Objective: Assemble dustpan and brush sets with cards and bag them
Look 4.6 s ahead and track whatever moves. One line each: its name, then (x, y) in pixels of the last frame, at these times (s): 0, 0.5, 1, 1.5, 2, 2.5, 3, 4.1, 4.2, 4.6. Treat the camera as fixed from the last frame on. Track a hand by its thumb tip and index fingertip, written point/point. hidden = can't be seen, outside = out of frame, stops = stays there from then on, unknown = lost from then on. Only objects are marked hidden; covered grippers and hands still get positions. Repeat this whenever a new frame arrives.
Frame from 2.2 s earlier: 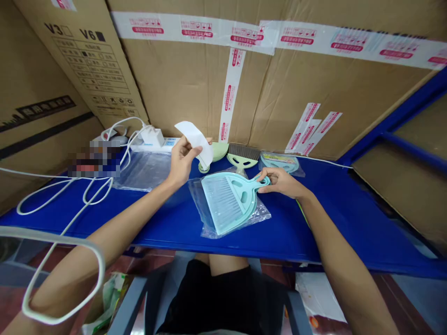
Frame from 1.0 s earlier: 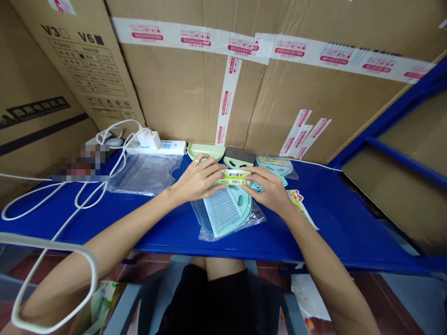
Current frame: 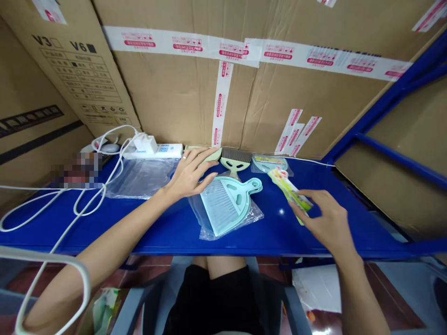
yellow-green label card: (293, 194) (298, 203) (293, 198) (287, 199) (284, 201) stops
clear plastic bag: (203, 216) (203, 216) (203, 216) (203, 216) (203, 216) (217, 223) (216, 227) (228, 178) (226, 177) (221, 168)
light blue hand brush: (230, 199) (230, 199) (230, 199) (230, 199) (228, 199) (228, 205) (223, 210) (228, 177) (226, 177) (222, 179)
light blue dustpan: (240, 211) (240, 211) (240, 211) (240, 211) (241, 211) (241, 217) (243, 220) (245, 177) (244, 178) (241, 179)
left hand: (215, 174)/(219, 165) (214, 173)/(219, 167) (215, 174)/(220, 169) (215, 174)/(219, 168) (216, 179)/(219, 179) (219, 187)/(221, 173) (220, 185)/(217, 188) (210, 156)/(206, 158) (210, 156)/(206, 158) (205, 150)/(200, 154)
right hand: (292, 202)/(295, 195) (298, 208)/(304, 206) (294, 205)/(300, 195) (284, 199)/(291, 187) (248, 175)/(257, 175) (252, 209)/(257, 208) (250, 204)/(249, 197) (258, 160)/(258, 164) (257, 160)/(257, 164) (257, 150)/(258, 154)

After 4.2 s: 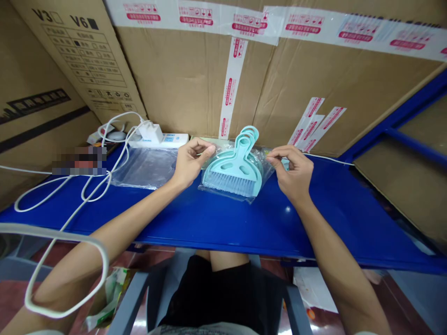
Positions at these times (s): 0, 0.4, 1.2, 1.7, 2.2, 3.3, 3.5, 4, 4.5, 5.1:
clear plastic bag: (234, 172) (230, 161) (224, 154) (233, 147) (240, 138) (251, 136) (268, 133) (286, 107) (246, 94) (208, 124)
light blue hand brush: (234, 172) (231, 174) (231, 173) (245, 176) (247, 170) (241, 176) (238, 186) (236, 204) (233, 198) (233, 198)
light blue dustpan: (254, 174) (251, 175) (250, 171) (264, 170) (265, 171) (258, 192) (252, 202) (247, 219) (245, 211) (245, 211)
left hand: (216, 147)/(212, 150) (211, 140)/(206, 145) (207, 141)/(201, 142) (212, 152)/(211, 131) (231, 179)/(223, 145) (226, 171)/(229, 160) (227, 172)/(230, 168) (231, 184)/(231, 178) (224, 157)/(228, 148) (206, 143)/(197, 134)
right hand: (269, 155)/(269, 159) (271, 143)/(271, 148) (239, 153)/(234, 131) (248, 151)/(249, 134) (257, 139)/(258, 126) (270, 128)/(269, 118) (284, 119)/(288, 110) (315, 91)/(323, 79) (287, 90)/(287, 81) (239, 132)/(243, 110)

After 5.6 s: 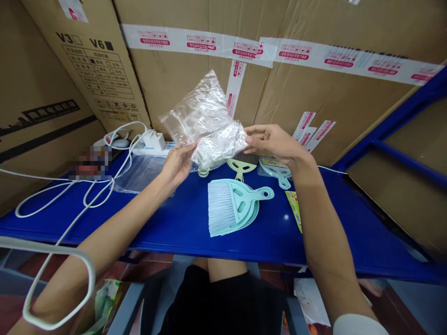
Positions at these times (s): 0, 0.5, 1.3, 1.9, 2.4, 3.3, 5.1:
clear plastic bag: (205, 126) (200, 119) (200, 120) (206, 129) (224, 158) (153, 170) (150, 175)
left hand: (198, 144)/(194, 136) (194, 142)/(185, 138) (195, 141)/(184, 141) (200, 147)/(189, 133) (210, 158)/(205, 144) unknown
right hand: (241, 143)/(240, 136) (243, 131)/(250, 133) (209, 153)/(213, 159) (224, 149)/(228, 145) (235, 145)/(237, 117) (176, 173)/(169, 156) (153, 176)/(161, 158)

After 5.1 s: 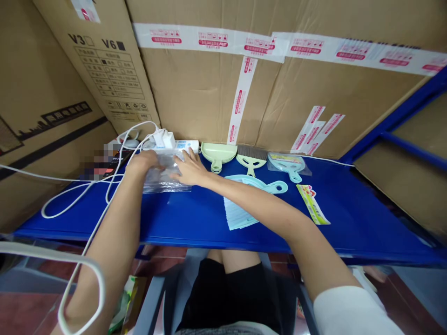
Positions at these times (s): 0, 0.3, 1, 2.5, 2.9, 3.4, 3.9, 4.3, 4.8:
light blue hand brush: (246, 189) (246, 189) (246, 189) (213, 145) (232, 127) (256, 153) (256, 153) (251, 156) (251, 156)
light blue dustpan: (248, 181) (248, 181) (248, 181) (213, 155) (220, 152) stops
light blue dustpan: (265, 211) (265, 211) (265, 211) (265, 211) (265, 211) (265, 211) (265, 211) (264, 215) (265, 221)
right hand: (168, 175)/(174, 157) (166, 193)/(173, 165) (160, 194)/(154, 176) (210, 154)/(212, 149) (234, 138)/(235, 142) (244, 167)/(246, 158) (249, 162)/(251, 155) (278, 203)/(266, 205) (273, 218)/(269, 216)

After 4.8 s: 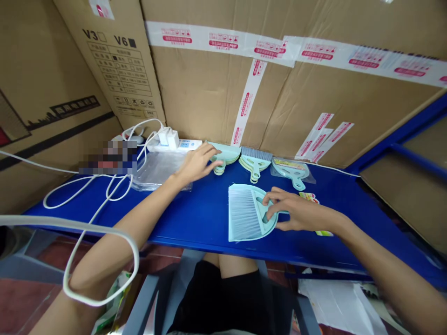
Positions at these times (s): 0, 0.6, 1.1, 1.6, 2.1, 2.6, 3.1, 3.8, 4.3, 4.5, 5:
light blue hand brush: (254, 211) (219, 142) (233, 123) (256, 156) stops
light blue dustpan: (265, 228) (216, 153) (223, 152) stops
light blue dustpan and brush set: (292, 171) (292, 171) (292, 171) (292, 171) (292, 171) (289, 169) (333, 155) (267, 176) (264, 175) (263, 175) (255, 181)
clear plastic bag: (311, 178) (311, 178) (311, 178) (311, 178) (311, 178) (275, 170) (324, 169) (276, 192) (275, 192) (274, 192) (266, 201)
yellow-green label card: (290, 164) (290, 164) (290, 164) (290, 164) (290, 164) (287, 163) (309, 153) (250, 180) (247, 175) (247, 175) (236, 175)
left hand: (222, 161)/(221, 155) (207, 150)/(207, 150) (220, 159)/(219, 158) (223, 168)/(219, 166) (226, 172)/(222, 165) (223, 174)/(223, 161) (225, 163)/(223, 156) (229, 175)/(241, 174) (232, 175)/(239, 172) (232, 176)/(242, 171) (230, 177)/(234, 180)
right hand: (273, 225)/(269, 223) (221, 154)/(222, 151) (232, 137)/(234, 138) (246, 164)/(252, 155) (251, 176)/(249, 165) (285, 178)/(300, 170) (361, 157)/(362, 148) (290, 163)/(292, 161) (287, 164)/(291, 163) (286, 166)/(289, 163) (282, 168)/(274, 169)

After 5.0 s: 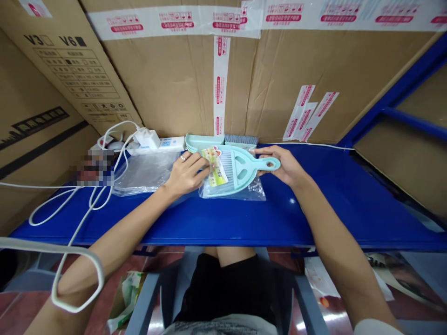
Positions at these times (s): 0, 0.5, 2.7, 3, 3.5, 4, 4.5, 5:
light blue dustpan and brush set: (234, 170) (226, 168) (143, 103) (151, 107) (175, 124) (215, 113) outside (315, 24)
clear plastic bag: (248, 189) (250, 189) (150, 173) (150, 177) (141, 173) stops
yellow-green label card: (215, 167) (206, 159) (116, 109) (124, 111) (152, 122) (177, 140) (298, 185) (297, 181)
left hand: (208, 169)/(214, 172) (196, 164)/(205, 161) (115, 120)/(117, 118) (129, 124)/(125, 121) (153, 134)/(152, 127) (189, 146)/(184, 151) (290, 184)/(286, 183) (298, 190)/(297, 190)
right hand: (259, 152)/(253, 155) (261, 149)/(263, 158) (154, 152)/(154, 148) (144, 183)/(143, 172) (205, 142)/(193, 134) (255, 106)/(253, 107) (377, 31)/(352, 58) (339, 53)/(336, 45)

